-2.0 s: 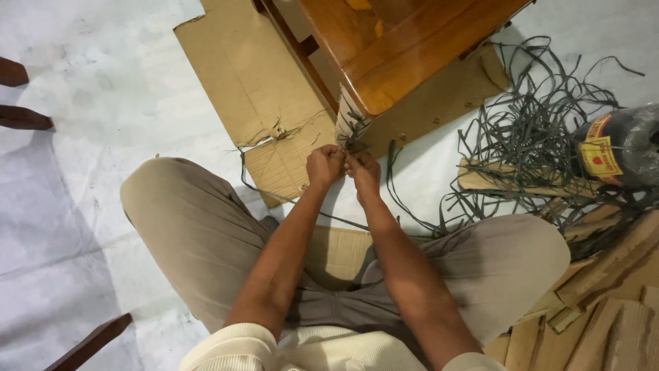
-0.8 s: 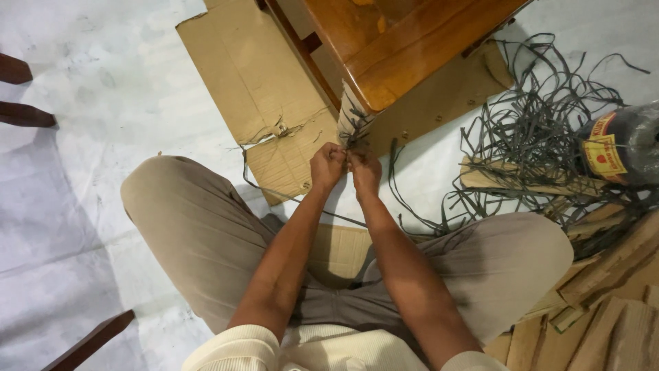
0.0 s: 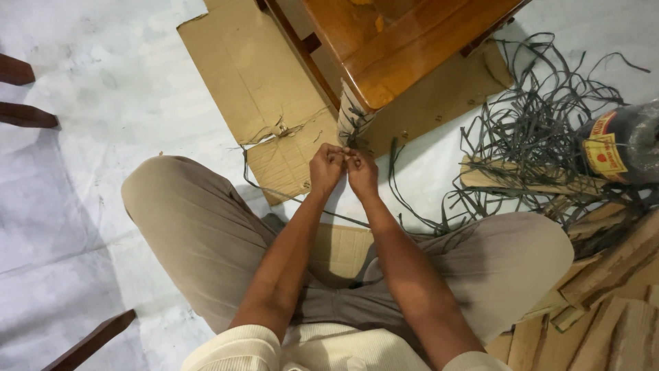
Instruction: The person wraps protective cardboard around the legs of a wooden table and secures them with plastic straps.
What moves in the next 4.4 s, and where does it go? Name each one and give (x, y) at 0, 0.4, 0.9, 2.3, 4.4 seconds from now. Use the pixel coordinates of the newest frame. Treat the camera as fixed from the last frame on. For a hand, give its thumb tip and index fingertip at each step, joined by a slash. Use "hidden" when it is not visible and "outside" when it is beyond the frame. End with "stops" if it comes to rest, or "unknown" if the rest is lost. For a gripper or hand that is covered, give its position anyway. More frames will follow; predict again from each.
black plastic strap: (349, 141) (350, 140) (347, 140) (355, 133) (414, 97)
left hand: (339, 154)/(340, 151) (339, 152)/(342, 147) (337, 140)/(334, 144) (348, 149)/(347, 146) (262, 348)/(240, 342)
right hand: (351, 156)/(349, 150) (347, 158)/(347, 154) (354, 156)/(359, 152) (375, 149)/(381, 144) (460, 82)/(484, 56)

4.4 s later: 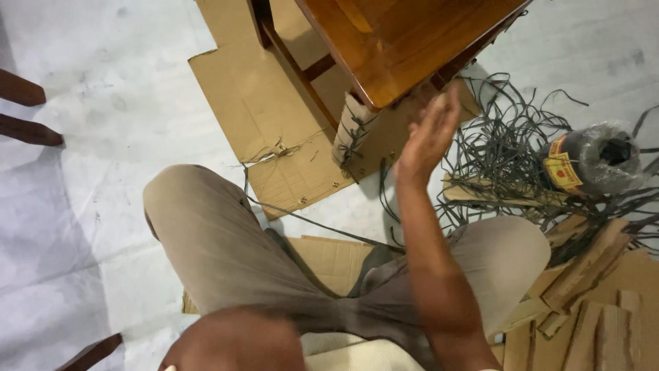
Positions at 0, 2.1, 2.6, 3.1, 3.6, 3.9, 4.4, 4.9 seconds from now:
varnished wooden table: (396, 41) outside outside (370, 11) (388, 35) (383, 41) stops
large torn cardboard sheet: (288, 118) (327, 89) (344, 116) (343, 130) (345, 140) stops
left hand: (301, 274)/(283, 270) outside outside (322, 31)/(300, 36) (346, 121)/(344, 126) (373, 170)/(365, 177) (372, 214)/(368, 210) (367, 218)/(366, 215)
right hand: (438, 103)/(454, 88) outside outside (517, 10)/outside (542, 45)/(517, 44) (467, 151)/(457, 151) (412, 204)/(415, 201) (425, 201)/(438, 195)

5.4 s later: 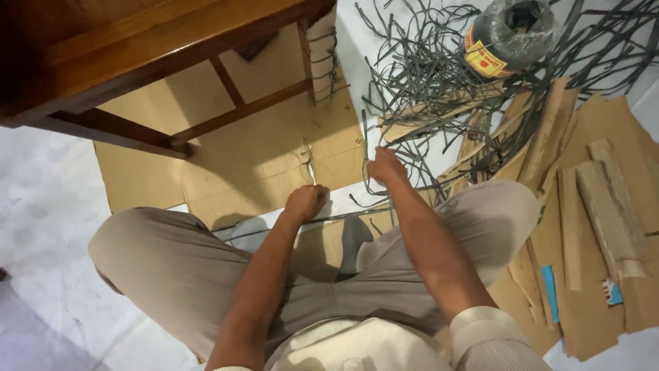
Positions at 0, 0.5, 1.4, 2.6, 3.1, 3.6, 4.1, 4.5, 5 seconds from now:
folded cardboard strip: (474, 139) (474, 139) (474, 139) (475, 148) (395, 177) (374, 168) (283, 177) (223, 181) (220, 126)
left hand: (322, 200)/(323, 197) (323, 202)/(324, 198) (354, 206)/(351, 203) (365, 203)/(364, 200) (352, 169)/(358, 174) (327, 187)/(331, 177) (247, 177)/(254, 170) (182, 183)/(193, 173) (179, 150)/(177, 135)
right hand: (370, 162)/(379, 148) (369, 161)/(377, 151) (388, 167)/(392, 162) (456, 178)/(454, 180) (377, 195)/(374, 193) (315, 207)/(316, 198) (289, 188)/(292, 186) (247, 188)/(245, 165) (263, 134)/(252, 111)

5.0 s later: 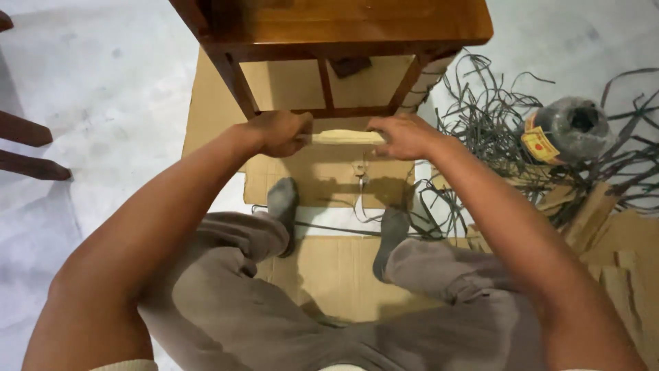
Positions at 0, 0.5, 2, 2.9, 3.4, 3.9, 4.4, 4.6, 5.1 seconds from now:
folded cardboard strip: (342, 137) (337, 141) (333, 134) (325, 131) stops
left hand: (300, 144)/(303, 132) (304, 143)/(306, 139) (304, 143)/(301, 130) (344, 180)/(355, 168) (346, 188)/(354, 180) (346, 185)/(353, 180) (351, 181)/(358, 178) stops
right hand: (374, 156)/(369, 134) (364, 152)/(359, 134) (360, 142)/(364, 119) (373, 233)/(377, 230) (422, 184)/(427, 177) (450, 180)/(455, 191) (485, 165)/(508, 158) (497, 159)/(520, 157) (486, 164)/(492, 166)

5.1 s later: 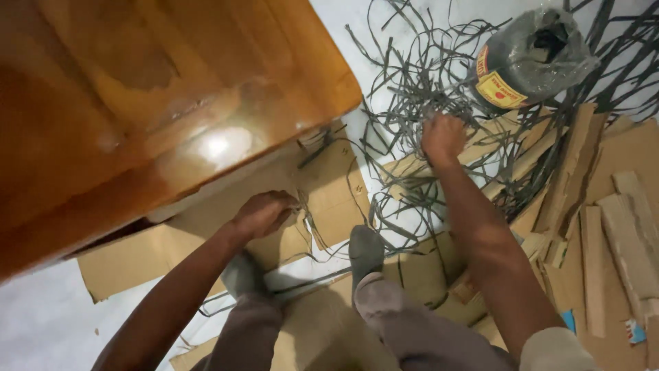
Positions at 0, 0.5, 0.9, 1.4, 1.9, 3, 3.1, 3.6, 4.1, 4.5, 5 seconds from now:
black plastic strap: (427, 118) (378, 167) (361, 166) (318, 181) (301, 187) (321, 197) (314, 197) (291, 180) (286, 170) (276, 151) (274, 145)
left hand: (287, 214)/(296, 207) (286, 215)/(295, 206) (296, 214)/(305, 203) (315, 182)/(313, 178) (300, 180)/(303, 180) (273, 173)/(262, 155) (276, 172)/(266, 153) (274, 149)/(267, 134) (276, 144)/(265, 131) (272, 150)/(270, 145) (273, 163)/(273, 156)
right hand: (426, 122)/(434, 120) (374, 172)/(380, 163) (374, 167)/(366, 155) (325, 183)/(315, 176) (314, 196)/(312, 186) (308, 184)/(310, 187) (302, 177)/(302, 177) (289, 163)/(288, 159) (290, 169)/(288, 169) (284, 150)/(283, 155) (276, 129)/(279, 123)

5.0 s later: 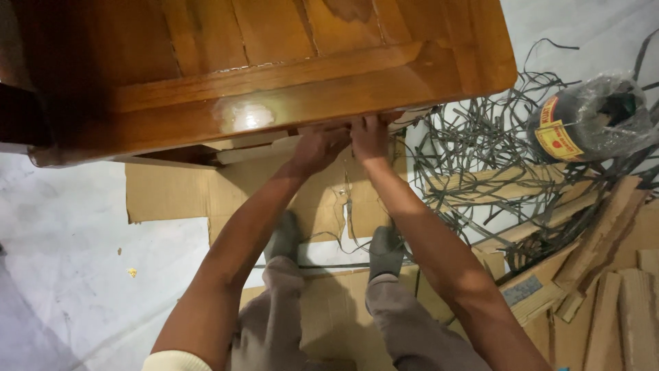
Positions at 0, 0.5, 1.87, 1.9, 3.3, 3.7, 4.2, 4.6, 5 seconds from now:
black plastic strap: (350, 128) (350, 133) (353, 139) stops
left hand: (348, 142)/(349, 137) (349, 136)/(349, 132) (348, 131)/(344, 117) (348, 132)/(345, 119) (350, 146)/(352, 139) (348, 143)/(350, 139) (348, 138)/(350, 132) (350, 145)/(347, 136) (344, 134)/(344, 133)
right hand: (356, 113)/(358, 109) (374, 128)/(353, 144) (347, 147)/(346, 145) (347, 147)/(346, 146) (357, 155)/(355, 146) (359, 148)/(362, 144) (356, 145)/(352, 143) (360, 142)/(356, 142) (360, 144)/(356, 147)

